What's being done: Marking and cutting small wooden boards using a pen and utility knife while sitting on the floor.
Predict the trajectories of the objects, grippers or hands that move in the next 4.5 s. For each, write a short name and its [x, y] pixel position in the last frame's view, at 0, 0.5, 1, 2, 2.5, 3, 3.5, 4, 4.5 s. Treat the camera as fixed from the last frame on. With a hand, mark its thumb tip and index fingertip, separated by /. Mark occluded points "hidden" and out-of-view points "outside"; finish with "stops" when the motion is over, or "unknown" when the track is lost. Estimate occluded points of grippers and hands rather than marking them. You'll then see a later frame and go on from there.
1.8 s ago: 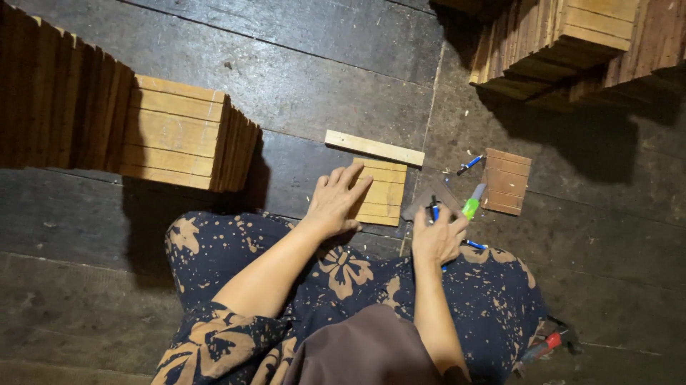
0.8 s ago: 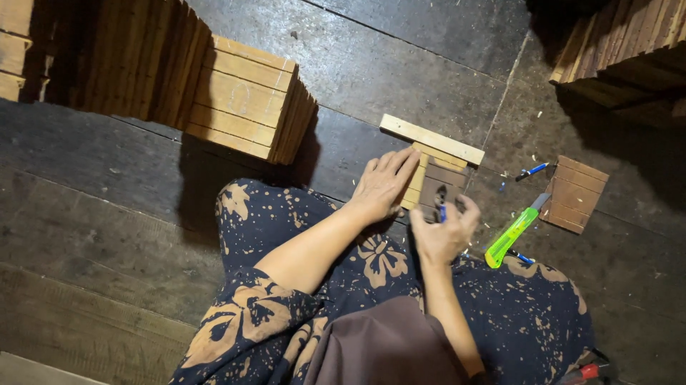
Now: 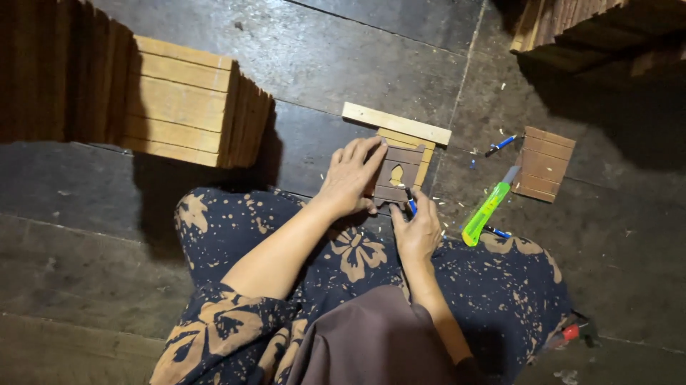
long blue pencil: [412, 203] [409, 202] [473, 209] [435, 214] [454, 186] [434, 225] [419, 234] [363, 195] [362, 195]
left hand: [371, 215]/[385, 145] [375, 202]/[386, 149] [381, 179]/[386, 145] [391, 193]/[396, 154] [390, 195]/[396, 155] [390, 193]/[396, 153] [390, 147]/[389, 149] [402, 127]/[411, 108] [408, 125]/[412, 104]
right hand: [392, 209]/[413, 192] [397, 198]/[413, 184] [493, 193]/[468, 189] [419, 202]/[421, 202] [444, 171]/[448, 166] [420, 213]/[421, 205] [409, 223]/[405, 214] [374, 173]/[371, 177] [379, 170]/[375, 166]

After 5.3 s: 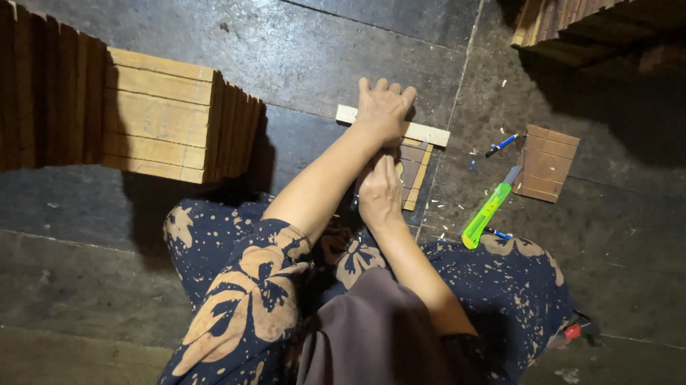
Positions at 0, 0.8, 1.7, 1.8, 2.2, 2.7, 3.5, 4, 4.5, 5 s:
long blue pencil: [357, 199] [459, 191] [425, 144] [427, 137] [441, 127] [430, 155] [411, 202] [416, 205] [423, 200] [424, 204]
left hand: [396, 126]/[406, 105] [382, 179]/[394, 161] [375, 188]/[394, 157] [375, 187]/[393, 156] [380, 182]/[395, 156] [378, 183]/[393, 156] [373, 188]/[392, 151] [370, 187]/[391, 151] [379, 192]/[390, 153] [382, 190]/[390, 153]
right hand: [382, 170]/[374, 163] [441, 179]/[447, 169] [407, 141]/[408, 133] [407, 139]/[408, 131] [420, 130]/[420, 126] [419, 144]/[416, 143] [402, 186]/[402, 185] stops

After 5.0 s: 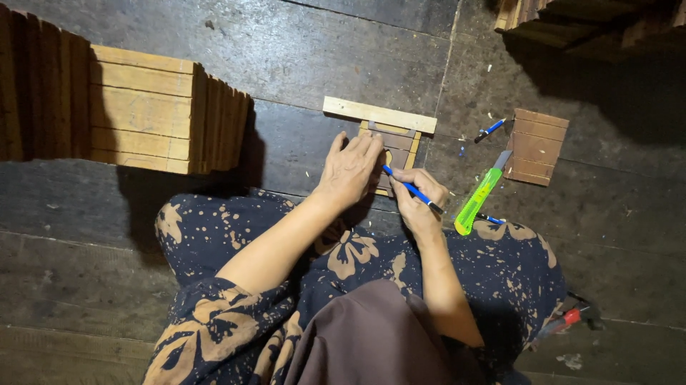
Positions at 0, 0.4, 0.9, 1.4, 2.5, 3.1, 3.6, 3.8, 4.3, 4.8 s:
long blue pencil: [413, 189] [409, 194] [418, 168] [417, 198] [378, 180] [372, 181] [359, 188] [368, 168] [389, 121] [414, 132]
left hand: [373, 180]/[379, 142] [375, 179]/[380, 141] [375, 179]/[381, 142] [375, 182]/[380, 136] [372, 173]/[380, 135] [368, 163]/[380, 134] [373, 165]/[380, 136] [369, 166]/[380, 135] [376, 182]/[379, 133] [375, 180]/[378, 133]
right hand: [393, 176]/[393, 176] [391, 179]/[391, 180] [397, 174]/[397, 168] [402, 187]/[398, 182] [375, 177]/[375, 174] [369, 180]/[370, 184] [366, 181]/[368, 182] [370, 172]/[374, 174] [382, 143]/[389, 147] [391, 153]/[391, 148]

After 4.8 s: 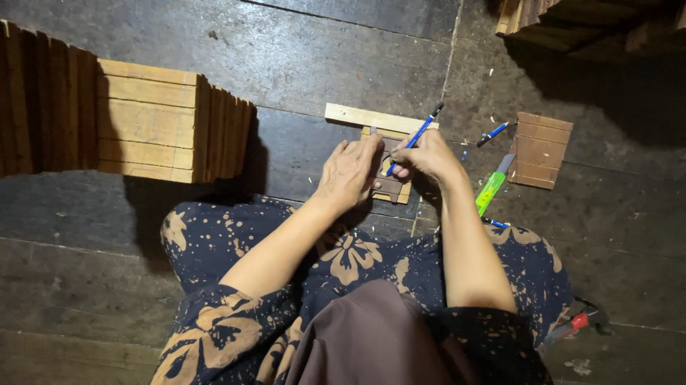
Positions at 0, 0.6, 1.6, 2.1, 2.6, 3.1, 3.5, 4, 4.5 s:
brown cut-out template: [387, 166] [389, 168] [389, 171] [386, 171] [386, 170] [388, 171] [387, 172] [390, 176] [399, 177]
long blue pencil: [416, 138] [441, 192] [413, 200] [388, 242] [383, 241] [385, 242] [389, 240] [380, 208] [386, 199]
left hand: [377, 186]/[379, 140] [373, 185]/[380, 142] [376, 187]/[381, 145] [372, 184]/[382, 156] [372, 185]/[382, 153] [372, 182]/[382, 153] [372, 183]/[383, 153] [368, 174]/[370, 150] [359, 175]/[359, 147]
right hand: [393, 159]/[393, 154] [417, 179]/[423, 171] [393, 188]/[392, 186] [379, 222]/[375, 218] [374, 223]/[369, 218] [377, 222]/[370, 217] [389, 222]/[384, 218] [382, 212]/[387, 186] [383, 208]/[395, 182]

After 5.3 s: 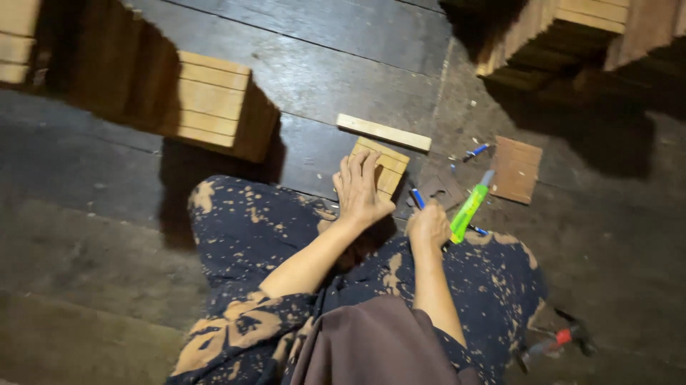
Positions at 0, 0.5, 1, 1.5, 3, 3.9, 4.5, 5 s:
yellow grooved wooden board: [374, 171] [217, 89] [212, 82] [213, 87] [205, 99] stops
long blue pencil: [418, 200] [419, 198] [419, 198] [420, 198] [607, 30] [399, 207] [413, 197] [452, 192]
yellow grooved wooden board: [593, 10] [593, 10] [593, 10] [593, 10] outside [383, 169] [383, 155] [384, 158]
left hand: [385, 203]/[379, 155] [245, 135]/[223, 84] [249, 120]/[222, 90] [251, 98]/[242, 64] [360, 134]/[358, 121] [368, 166]/[366, 154] [368, 194]/[377, 142] [366, 197]/[379, 152]
right hand: [417, 210]/[428, 210] [417, 211]/[429, 210] [417, 210]/[429, 210] [417, 210]/[430, 208] [553, 31]/[613, 22] [360, 206]/[397, 187] [380, 198]/[413, 188] [417, 199]/[451, 195]

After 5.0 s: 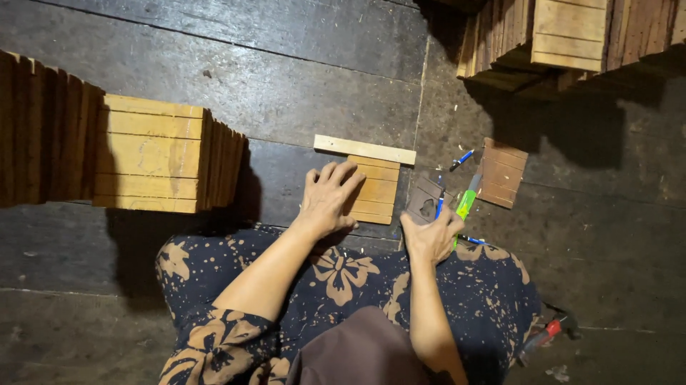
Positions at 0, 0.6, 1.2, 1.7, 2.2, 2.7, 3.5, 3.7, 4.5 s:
brown cut-out template: [427, 203] [425, 202] [373, 191] stops
long blue pencil: [439, 206] [431, 207] [395, 212] [390, 211] [389, 211] [440, 206] [415, 203] [404, 248] [416, 218]
left hand: [353, 227]/[362, 178] [359, 223]/[359, 172] [354, 204]/[352, 168] [356, 222]/[361, 174] [357, 226]/[361, 174] [367, 218]/[369, 176] stops
right hand: [404, 217]/[439, 208] [404, 220]/[436, 205] [372, 221]/[395, 203] [371, 219]/[390, 200] [370, 219]/[390, 202] [450, 193]/[438, 191] [401, 194]/[402, 189] [391, 236]/[389, 234] [397, 209]/[397, 206]

